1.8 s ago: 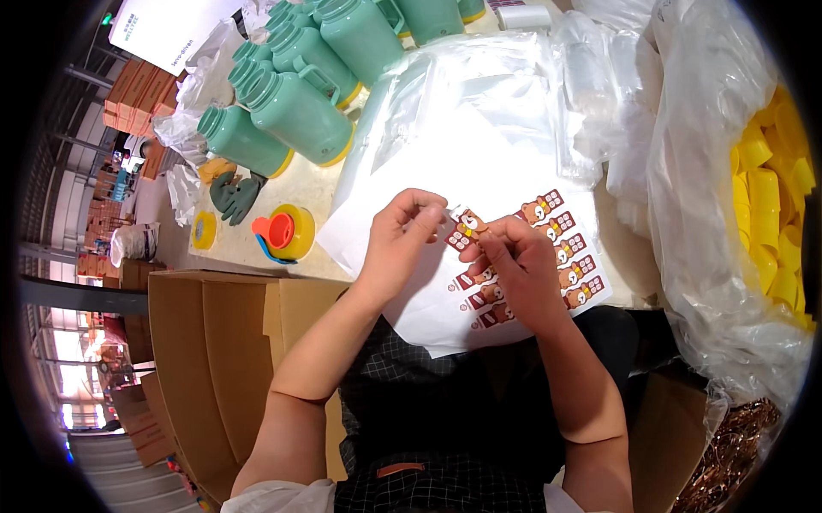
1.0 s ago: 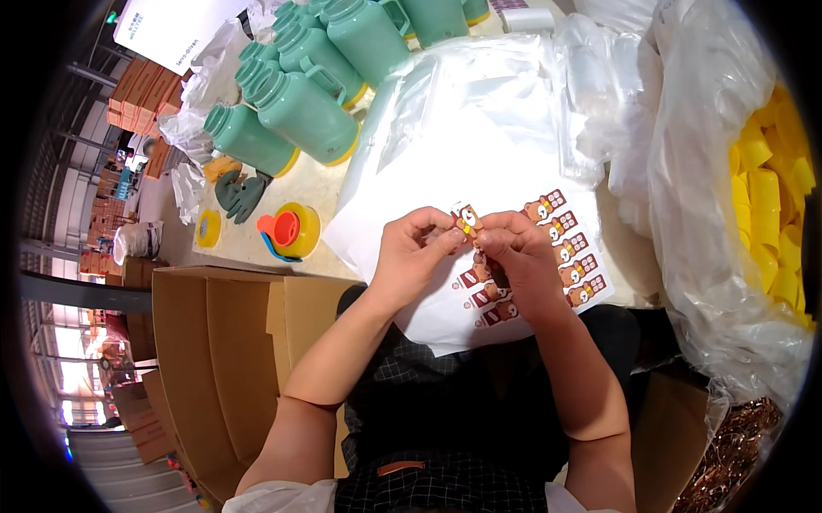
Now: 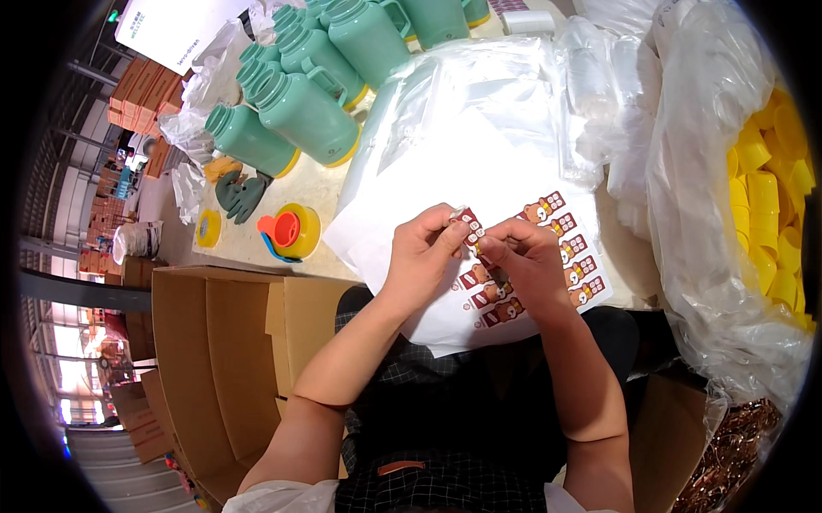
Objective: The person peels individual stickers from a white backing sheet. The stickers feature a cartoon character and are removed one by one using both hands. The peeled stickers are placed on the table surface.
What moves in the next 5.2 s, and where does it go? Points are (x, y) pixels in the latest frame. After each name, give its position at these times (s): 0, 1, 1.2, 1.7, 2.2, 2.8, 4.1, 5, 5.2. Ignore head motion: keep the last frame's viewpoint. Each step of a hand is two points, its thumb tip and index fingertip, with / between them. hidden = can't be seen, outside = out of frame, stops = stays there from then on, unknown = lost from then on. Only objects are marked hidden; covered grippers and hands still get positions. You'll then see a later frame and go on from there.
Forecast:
white sticker backing sheet: (467, 241) (474, 241) (475, 241) (468, 243) (471, 238) (469, 234) (457, 217) (458, 205) (454, 209)
cartoon bear sticker: (473, 232) (524, 194) (541, 190) (545, 191) (542, 179) (541, 169) (573, 209) (534, 198) (532, 196)
left hand: (467, 230)/(471, 233) (486, 268)/(491, 244) (488, 261)/(489, 223) (501, 258)/(506, 236) (499, 255)/(502, 241) (501, 239)/(503, 227) (473, 221)/(468, 203) (502, 226)/(513, 213) (500, 222)/(507, 214)
right hand: (484, 239)/(480, 246) (533, 206)/(527, 222) (554, 202)/(555, 205) (559, 200)/(560, 207) (555, 187)/(555, 195) (552, 182)/(552, 186) (577, 219)/(575, 232) (542, 208)/(532, 222) (538, 201)/(526, 211)

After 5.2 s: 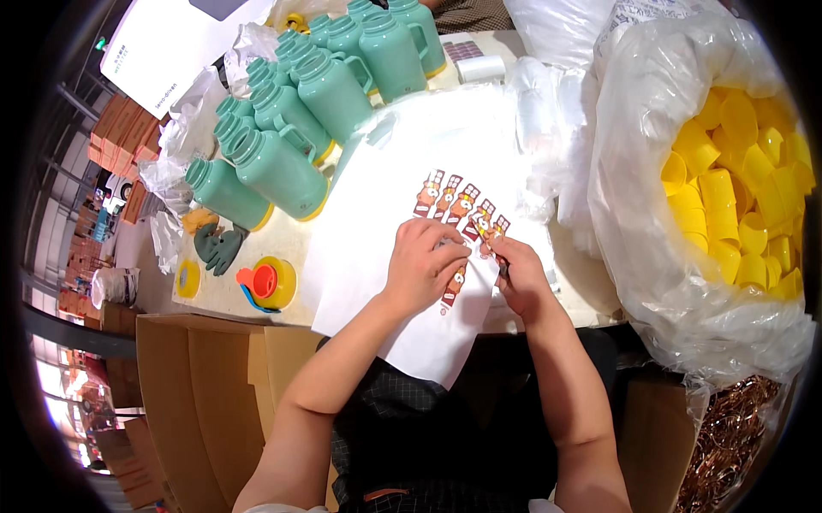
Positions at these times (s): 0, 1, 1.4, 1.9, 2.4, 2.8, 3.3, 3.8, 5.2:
white sticker backing sheet: (417, 253) (414, 263) (436, 289) (416, 250) (399, 257) stops
cartoon bear sticker: (488, 233) (500, 207) (496, 198) (496, 168) (491, 204) (480, 214) (477, 220) stops
cartoon bear sticker: hidden (408, 241) (423, 226) (418, 184) (429, 222) (430, 234) (430, 233) (422, 220) (421, 224)
left hand: (460, 260)/(465, 252) (373, 247)/(364, 243) (398, 231)/(391, 224) (398, 194)/(389, 189) (422, 214)/(412, 202) (437, 228)/(427, 212) (438, 228)/(424, 212) (442, 220)/(416, 194) (450, 238)/(448, 227)
right hand: (494, 238)/(484, 247) (503, 217)/(500, 221) (500, 212)/(494, 218) (506, 180)/(514, 178) (482, 213)/(479, 216) (476, 222)/(475, 229) (475, 229)/(474, 237) stops

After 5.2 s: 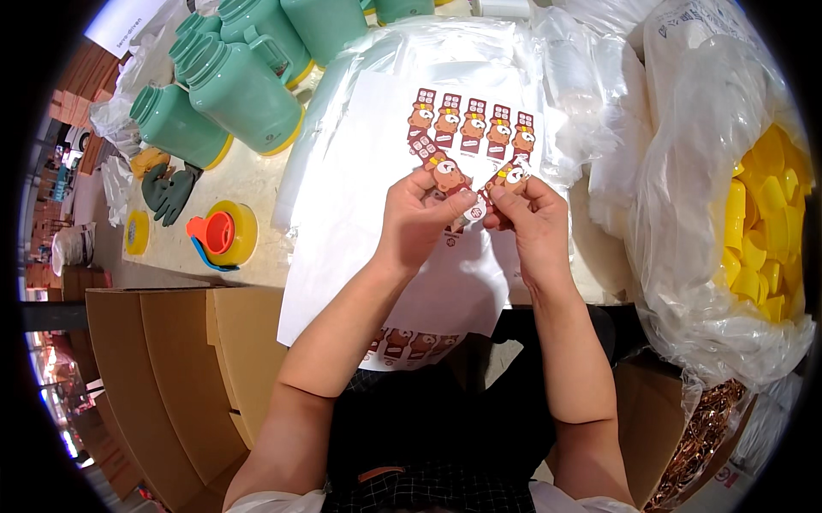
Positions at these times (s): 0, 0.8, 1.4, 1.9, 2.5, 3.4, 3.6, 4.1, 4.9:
cartoon bear sticker: (505, 182) (503, 188) (512, 190) (520, 196) (521, 205) (515, 205) (508, 208) (508, 211) (517, 216)
cartoon bear sticker: (447, 176) (445, 172) (451, 204) (455, 203) (454, 202) (474, 198) (471, 189) (465, 195) (483, 193)
left hand: (469, 194)/(466, 180) (460, 187)/(465, 182) (471, 212)/(470, 208) (464, 208)/(454, 169) (464, 216)/(474, 203) (463, 207)/(465, 202) (462, 207)/(462, 199) (467, 211)/(464, 208) (470, 216)/(466, 212)
right hand: (496, 186)/(495, 194) (480, 214)/(487, 189) (492, 208)/(492, 191) (513, 188)/(509, 184) (505, 198)/(504, 197) (495, 201)/(495, 200) (491, 207)/(490, 201) (490, 215)/(487, 207) (486, 218)/(498, 205)

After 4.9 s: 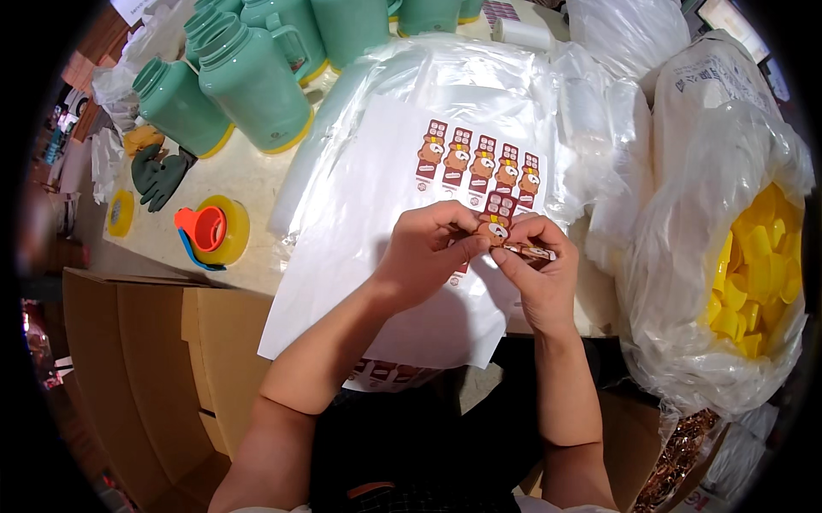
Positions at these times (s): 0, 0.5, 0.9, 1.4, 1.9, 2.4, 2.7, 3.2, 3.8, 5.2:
cartoon bear sticker: (527, 251) (528, 254) (526, 254) (528, 240) (503, 237) (508, 237) (502, 242) (504, 240) (506, 240) (502, 124)
cartoon bear sticker: (495, 224) (500, 241) (494, 243) (495, 235) (496, 237) (496, 236) (485, 239) (497, 241) (496, 238) (502, 124)
left hand: (478, 246)/(476, 242) (481, 249)/(482, 234) (481, 252)/(479, 232) (481, 249)/(475, 239) (472, 244)/(479, 244) (470, 239)/(475, 236) (473, 243)/(473, 237) (473, 245)/(480, 241) (474, 245)/(473, 226) (449, 216)/(447, 186)
right hand: (496, 250)/(509, 238) (496, 253)/(507, 238) (495, 253)/(505, 243) (501, 245)/(509, 234) (511, 236)/(510, 223) (504, 242)/(504, 220) (494, 249)/(501, 234) (512, 243)/(512, 229) (498, 248)/(500, 233) (494, 227)/(499, 200)

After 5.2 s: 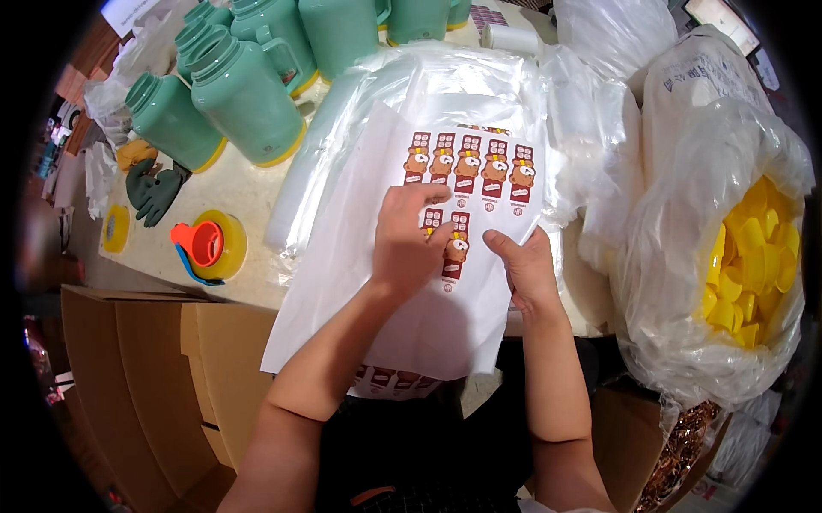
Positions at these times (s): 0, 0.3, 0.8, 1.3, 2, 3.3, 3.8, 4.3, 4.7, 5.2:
cartoon bear sticker: (484, 128) (484, 128) (484, 128) (484, 128) (484, 128) (485, 136) (481, 160) (465, 212) (461, 218) (451, 211)
cartoon bear sticker: (484, 128) (484, 128) (484, 128) (484, 128) (484, 128) (485, 136) (481, 160) (465, 212) (461, 218) (451, 211)
cartoon bear sticker: (430, 227) hidden hidden hidden (432, 180) (418, 219) (429, 205) (441, 224) (437, 227) (436, 221)
left hand: (444, 224)/(442, 195) (449, 221)/(466, 202) (458, 235)/(465, 220) (457, 242)/(458, 236) (399, 190)/(386, 174) (417, 192)/(418, 189) (426, 190)/(426, 192) (450, 216)/(438, 222) stops
right hand: (489, 234)/(493, 206) (486, 234)/(491, 203) (488, 226)/(487, 204) (499, 219)/(496, 202) (507, 226)/(547, 195) (497, 141)/(492, 133) (487, 168)/(484, 170) (469, 223)/(461, 222) (463, 233)/(464, 232) (465, 225)/(465, 239)

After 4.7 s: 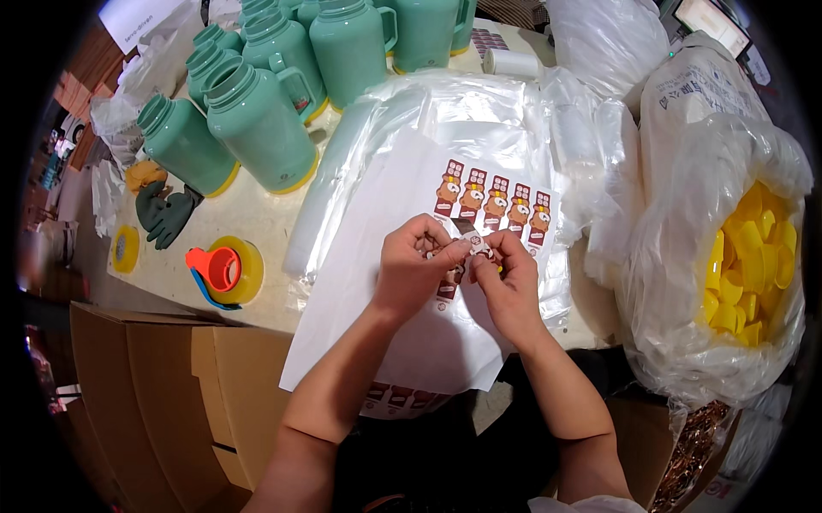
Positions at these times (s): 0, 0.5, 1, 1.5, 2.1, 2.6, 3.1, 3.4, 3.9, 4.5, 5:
cartoon bear sticker: (475, 244) (465, 237) (455, 245) (455, 248) (478, 253) stops
cartoon bear sticker: (475, 244) (465, 237) (455, 245) (455, 248) (478, 253) stops
left hand: (461, 247)/(447, 249) (467, 246)/(450, 248) (464, 247)/(456, 239) (466, 251)/(461, 255) (469, 273)/(468, 270) (476, 277)/(482, 260) (474, 269)/(472, 269) (467, 269)/(465, 270) (468, 267)/(465, 270) (468, 267)/(462, 270) (473, 271)/(475, 265)
right hand: (477, 257)/(477, 256) (479, 250)/(479, 263) (472, 259)/(473, 276) (473, 259)/(473, 279) (492, 260)/(488, 280) (487, 263)/(483, 285) (486, 260)/(481, 279) stops

